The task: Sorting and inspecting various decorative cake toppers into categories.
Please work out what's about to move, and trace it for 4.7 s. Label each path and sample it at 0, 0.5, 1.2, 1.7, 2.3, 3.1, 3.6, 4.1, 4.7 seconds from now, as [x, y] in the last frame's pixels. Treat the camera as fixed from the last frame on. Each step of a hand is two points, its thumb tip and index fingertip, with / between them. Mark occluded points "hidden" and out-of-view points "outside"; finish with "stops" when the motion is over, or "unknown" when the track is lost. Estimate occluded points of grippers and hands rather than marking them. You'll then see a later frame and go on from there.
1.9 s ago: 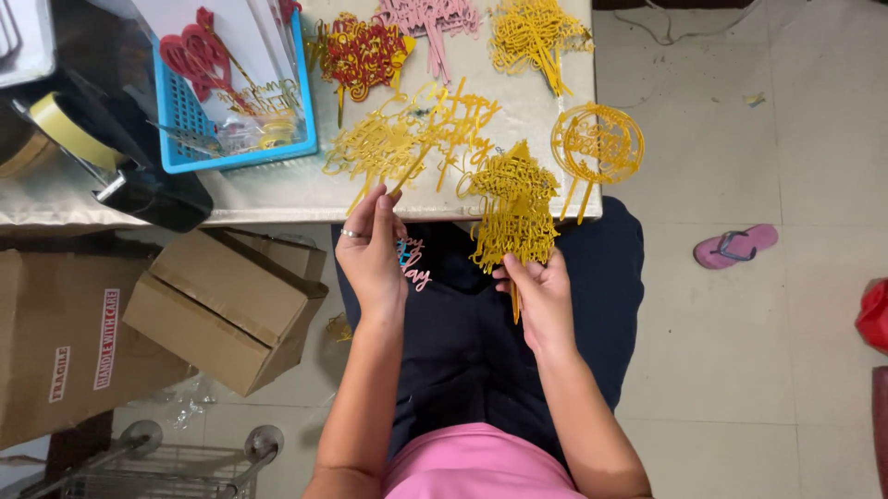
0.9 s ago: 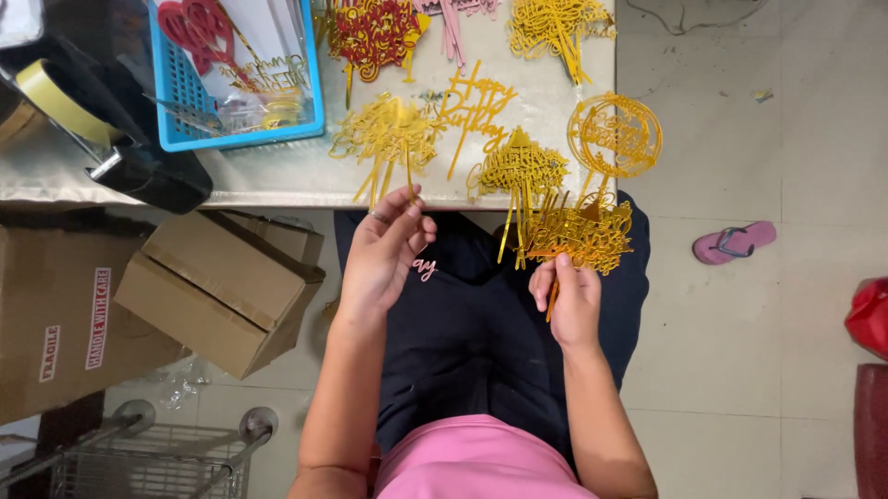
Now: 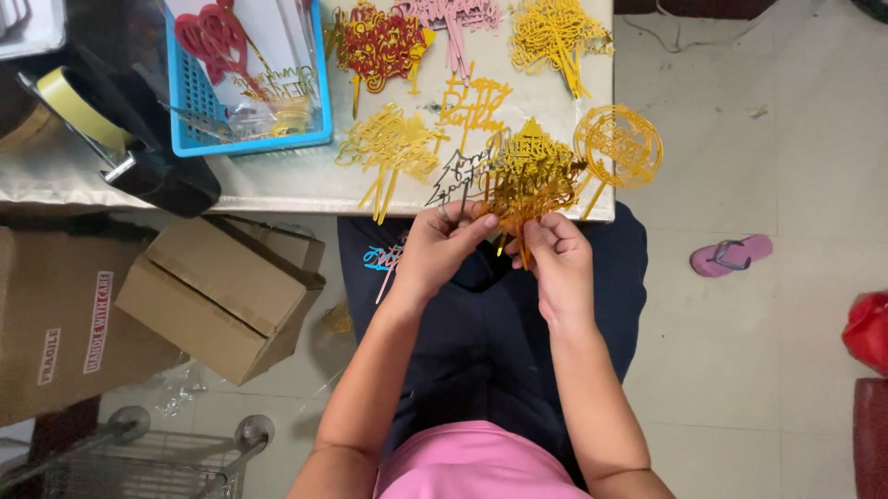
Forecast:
small bunch of shiny gold toppers: [530, 187] [526, 195] [571, 194] [611, 203] [566, 154] [608, 114] [592, 69] [592, 67] [636, 82]
blue-backed Merry Christmas tree topper: [463, 175] [420, 146] [373, 145] [357, 148] [359, 156] [146, 217] [152, 217] [155, 219] [170, 213]
gold Merry Christmas topper with triangular tip: hidden hidden [460, 175] [452, 173] [447, 183] [263, 211] [260, 214] [266, 214] [276, 214]
gold Happy New Year topper: hidden hidden [479, 175] [473, 175] [480, 182] [515, 141] [499, 115] [484, 98] [518, 107]
left hand: [492, 223]/[494, 218] [476, 205]/[463, 208] [432, 186]/[431, 192] [421, 189]/[420, 195] [429, 202]/[421, 211] [238, 231]/[252, 234] [238, 234]/[251, 237] [243, 235]/[255, 238] [255, 232]/[265, 234]
right hand: [530, 225]/[525, 221] [536, 226]/[529, 219] [553, 225]/[546, 225] [588, 230]/[580, 235] [516, 198]/[519, 195] [570, 155]/[564, 156] [554, 112]/[556, 125] [537, 105]/[537, 119] [583, 119]/[581, 134]

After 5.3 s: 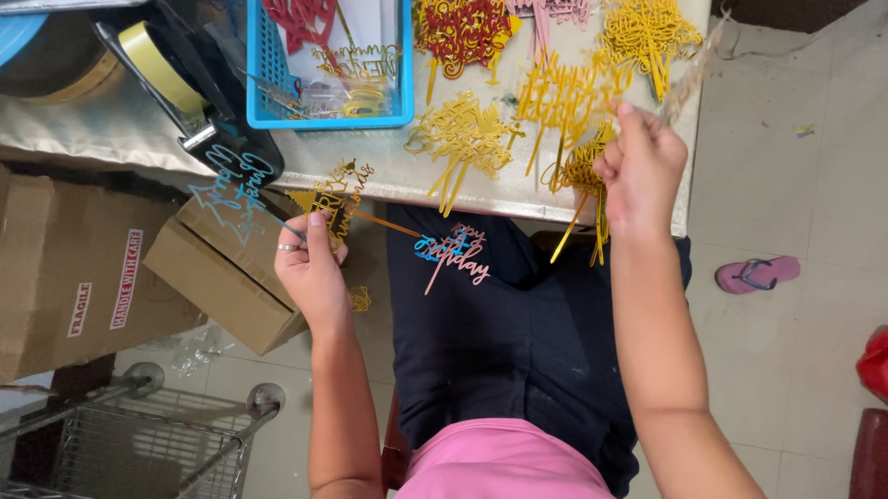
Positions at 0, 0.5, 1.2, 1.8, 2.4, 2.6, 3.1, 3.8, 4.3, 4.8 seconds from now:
small bunch of shiny gold toppers: [694, 72] outside [632, 103] [671, 146] [681, 169] [693, 172] [684, 179] [638, 175] [612, 173] [602, 171]
blue-backed Merry Christmas tree topper: [233, 186] [248, 183] [309, 164] [493, 128] [502, 138] [471, 140] [422, 147] [412, 160] [419, 159] [409, 163]
gold Merry Christmas topper with triangular tip: [333, 198] [349, 199] [400, 187] [530, 192] [531, 204] [507, 200] [461, 196] [456, 207] [463, 205] [466, 207]
gold Happy New Year topper: [574, 94] [477, 14] [471, 34] stops
left hand: [311, 216]/[320, 219] [323, 218]/[333, 221] [379, 203]/[386, 206] [518, 198]/[523, 200] [517, 211]/[531, 226] [492, 211]/[506, 224] [450, 208]/[460, 219] [446, 214]/[457, 227] [447, 218]/[459, 229] [443, 217]/[454, 221]
right hand: [629, 107]/[619, 113] [524, 16]/[527, 24] [596, 162]/[594, 152] [626, 201]/[632, 190] [634, 211]/[642, 207] [653, 214]/[656, 213] [657, 215]/[661, 216] [641, 209]/[633, 212] [615, 199]/[622, 211] [614, 201]/[623, 204]

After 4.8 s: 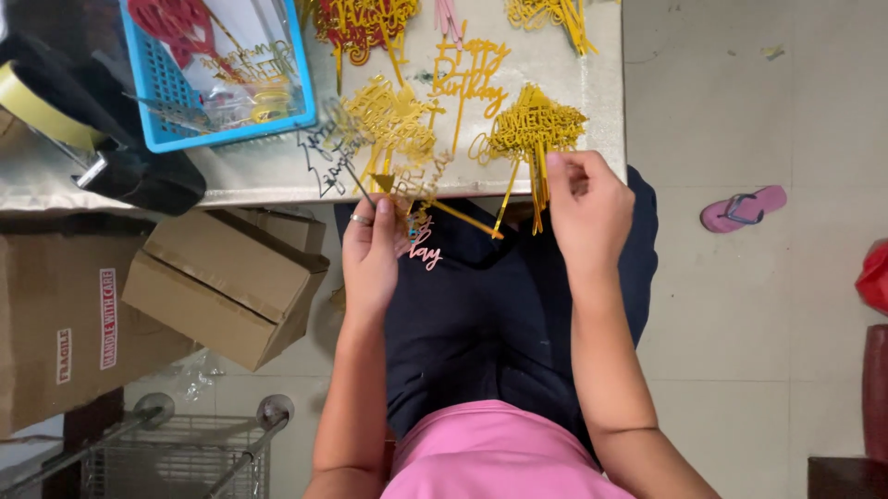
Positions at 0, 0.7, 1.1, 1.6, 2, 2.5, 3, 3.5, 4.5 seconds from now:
blue-backed Merry Christmas tree topper: [333, 152] [386, 128] [412, 126] [418, 133] [390, 135] [407, 138] [400, 135] [427, 147] [505, 154]
gold Merry Christmas topper with triangular tip: [413, 187] [458, 180] [474, 188] [481, 198] [525, 163] [534, 125] [533, 119] hidden hidden
thick stack of gold Merry Christmas toppers: [534, 126] [534, 126] [534, 126] [534, 126] [534, 126] [534, 126] [534, 126] [535, 123] [577, 119]
left hand: [381, 202]/[395, 205] [427, 198]/[439, 202] [439, 203]/[451, 205] [440, 205]/[448, 207] [418, 202]/[440, 198] [425, 207]/[442, 194] [405, 199]/[423, 197] [430, 209]/[445, 198] [494, 222]/[514, 213]
right hand: [553, 156]/[565, 157] [564, 217]/[545, 205] [521, 236]/[503, 232] [514, 246]/[509, 242] [540, 233]/[537, 225] [548, 154]/[555, 153] [585, 182]/[536, 200] [538, 184]/[506, 199] [562, 187]/[545, 193]

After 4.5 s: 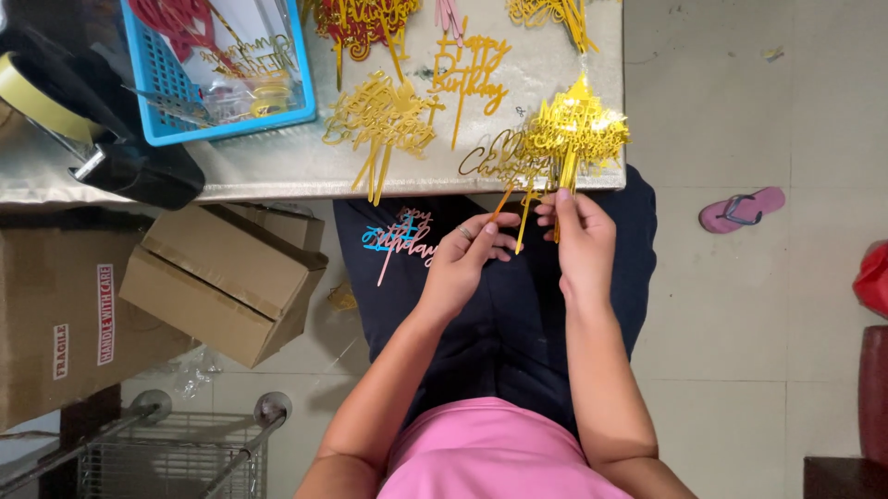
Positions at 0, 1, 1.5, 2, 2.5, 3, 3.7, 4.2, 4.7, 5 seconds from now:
blue-backed Merry Christmas tree topper: [505, 161] [525, 154] [531, 157] [526, 164] [506, 182] [487, 174] [480, 164] [477, 174] [469, 169] [464, 170]
thick stack of gold Merry Christmas toppers: [577, 128] [667, 159] [651, 173] [560, 166] [532, 174] [542, 168] [563, 163] [558, 168] [623, 194] [620, 201]
gold script Merry Christmas tree topper: [530, 158] [530, 158] [537, 162] [535, 169] [511, 185] [493, 178] [485, 168] [480, 177] [471, 172] [466, 172]
left hand: [493, 228]/[513, 219] [511, 215]/[520, 197] [522, 218]/[548, 211] [532, 232]/[545, 223] [524, 227]/[531, 224] [509, 220]/[511, 218] [496, 214]/[505, 210] [507, 216]/[517, 212] [487, 207]/[508, 208] [481, 206]/[503, 208]
right hand: [562, 194]/[544, 200] [627, 222]/[603, 230] [620, 233]/[597, 238] [567, 230]/[547, 251] [538, 234]/[524, 255] [539, 221]/[536, 224] [554, 218]/[548, 219] [549, 216]/[543, 221] [582, 244]/[588, 245] [577, 250]/[583, 256]

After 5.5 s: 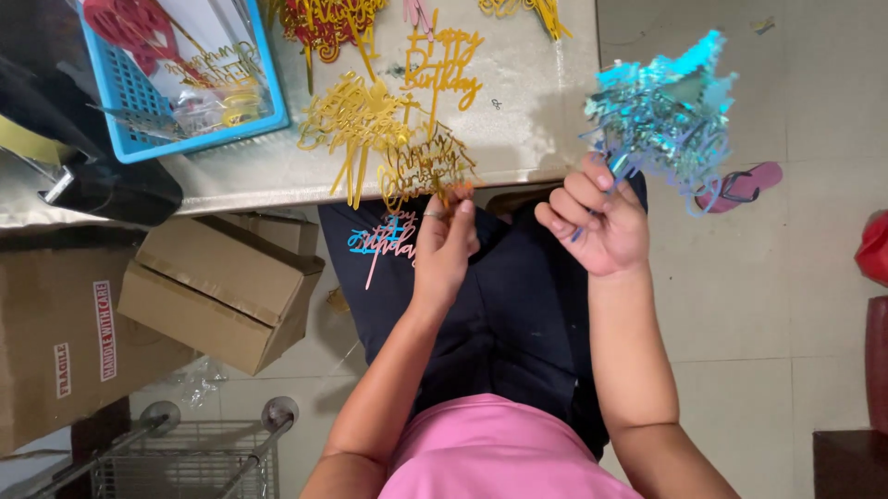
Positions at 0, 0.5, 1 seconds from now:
blue-backed Merry Christmas tree topper: [426, 166] [450, 157] [450, 157]
thick stack of gold Merry Christmas toppers: [660, 114] [557, 130] [535, 139]
gold script Merry Christmas tree topper: [427, 169] [447, 165] [450, 163]
left hand: [463, 204]/[473, 197] [535, 216]/[503, 198] [500, 194]/[517, 195]
right hand: [602, 185]/[610, 188] [545, 190]/[537, 195] [529, 193]/[518, 193]

